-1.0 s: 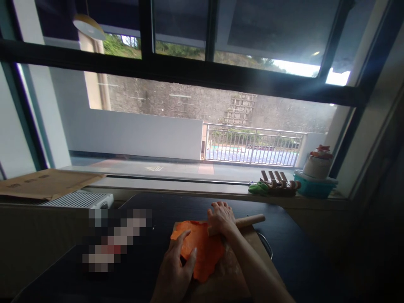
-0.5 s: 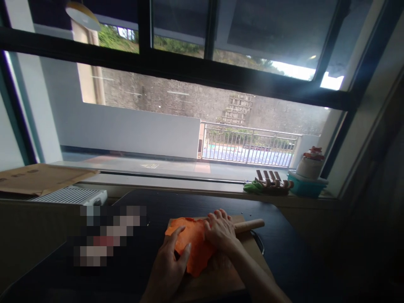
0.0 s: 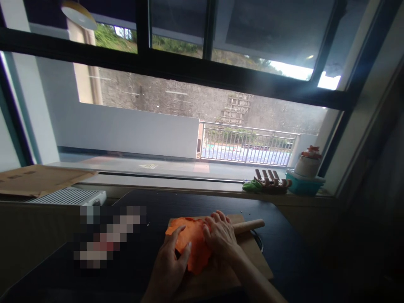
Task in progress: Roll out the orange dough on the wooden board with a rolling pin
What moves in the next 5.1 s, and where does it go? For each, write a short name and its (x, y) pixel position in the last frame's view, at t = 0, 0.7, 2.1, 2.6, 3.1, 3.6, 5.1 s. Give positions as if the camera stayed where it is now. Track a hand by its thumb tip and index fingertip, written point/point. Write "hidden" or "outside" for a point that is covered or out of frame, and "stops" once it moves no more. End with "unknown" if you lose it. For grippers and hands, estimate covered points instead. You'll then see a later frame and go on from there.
flat orange dough: (192, 242) (193, 243) (198, 248) (195, 246) (197, 248) (197, 248) (198, 253)
wooden rolling pin: (234, 229) (229, 220) (233, 225) (239, 233) (235, 227) (230, 223) (232, 226)
right hand: (205, 224)/(204, 222) (207, 208)/(206, 212) (204, 212)/(203, 207) (212, 221)/(210, 214) (204, 215)/(207, 206) (201, 205)/(206, 198) (211, 211)/(213, 220)

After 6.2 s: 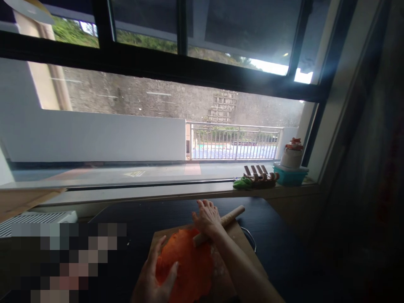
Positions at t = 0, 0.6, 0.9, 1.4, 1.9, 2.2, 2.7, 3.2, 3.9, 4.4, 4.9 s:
wooden rolling pin: (220, 225) (219, 224) (229, 234) (224, 228) (220, 224) (228, 234) (222, 225) (220, 224) (219, 221) (223, 223) (223, 226)
left hand: (173, 258)/(164, 239) (172, 259)/(166, 239) (174, 257)/(167, 237) (174, 258)/(166, 238) (173, 258)/(166, 238) (174, 258)/(168, 238) (174, 258)/(167, 237) (174, 258)/(167, 238) (174, 264)/(170, 249) (171, 267)/(164, 240) (171, 261)/(158, 238)
right hand: (194, 214)/(198, 203) (193, 216)/(196, 209) (207, 232)/(205, 225) (198, 224)/(198, 221) (194, 218)/(197, 215) (205, 233)/(204, 232) (197, 221)/(198, 222) (198, 219)/(198, 223) (197, 211)/(198, 213) (207, 210)/(206, 217) (189, 216)/(190, 212)

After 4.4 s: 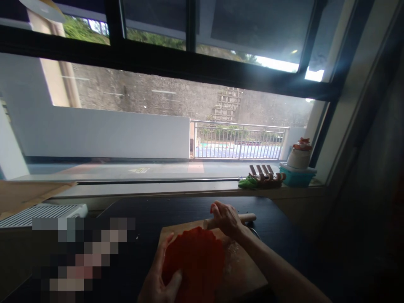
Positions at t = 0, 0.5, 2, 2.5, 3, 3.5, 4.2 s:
flat orange dough: (194, 264) (188, 261) (190, 262) (189, 260) (188, 255) (186, 251) (183, 254)
wooden rolling pin: (230, 221) (229, 224) (233, 231) (228, 224) (230, 228) (230, 227) (228, 224)
left hand: (179, 262)/(171, 236) (178, 256)/(165, 233) (179, 257)/(170, 232) (179, 258)/(169, 232) (178, 254)/(164, 233) (180, 258)/(166, 233) (168, 253)/(151, 236)
right hand: (213, 207)/(212, 214) (195, 213)/(196, 209) (198, 223)/(199, 218) (193, 213)/(197, 210) (196, 217)/(198, 213) (205, 213)/(206, 218) (206, 205)/(206, 214)

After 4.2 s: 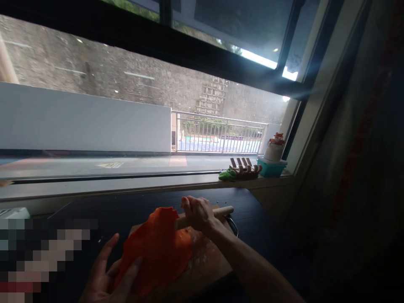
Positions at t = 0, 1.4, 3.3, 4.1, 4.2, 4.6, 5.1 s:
left hand: (136, 254)/(116, 238) (146, 258)/(139, 236) (146, 260)/(143, 238) stops
right hand: (182, 199)/(183, 209) (167, 214)/(172, 205) (161, 212)/(167, 207) (172, 228)/(172, 220) (172, 228)/(173, 220) (169, 222)/(170, 218) (165, 211)/(169, 209)

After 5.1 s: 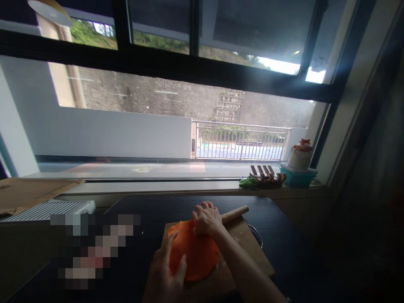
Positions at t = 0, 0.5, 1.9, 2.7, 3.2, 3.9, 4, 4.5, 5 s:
wooden rolling pin: (222, 220) (223, 219) (222, 217) (235, 227) (236, 232) (238, 233) (234, 229) (237, 236) (237, 235)
left hand: (179, 253)/(176, 232) (180, 253)/(176, 232) (178, 255)/(176, 233) (175, 247)/(159, 232) (179, 251)/(164, 229) stops
right hand: (192, 212)/(195, 211) (196, 213)/(198, 214) (200, 205)/(200, 209) (215, 220)/(216, 227) (200, 223)/(199, 218) (198, 226)/(200, 216) (196, 220)/(199, 213) (197, 230)/(198, 223) (195, 230)/(197, 224)

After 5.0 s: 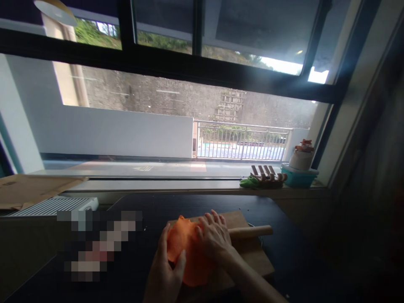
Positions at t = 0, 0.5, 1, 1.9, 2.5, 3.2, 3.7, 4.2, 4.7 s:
wooden rolling pin: (237, 233) (235, 224) (237, 225) (247, 238) (242, 232) (244, 234) (244, 234) (237, 222) (242, 227)
left hand: (181, 246)/(168, 225) (180, 247)/(167, 226) (180, 247)/(168, 227) (180, 247)/(169, 227) (180, 247)/(169, 227) (181, 247)/(171, 224) (181, 248)/(171, 224) (178, 245)/(160, 231) (176, 252)/(170, 228)
right hand: (197, 227)/(198, 222) (196, 214)/(199, 213) (209, 216)/(208, 214) (224, 228)/(223, 237) (214, 217)/(213, 224) (214, 225)/(211, 220) (214, 224)/(210, 219) (213, 204)/(210, 201) (217, 209)/(217, 219)

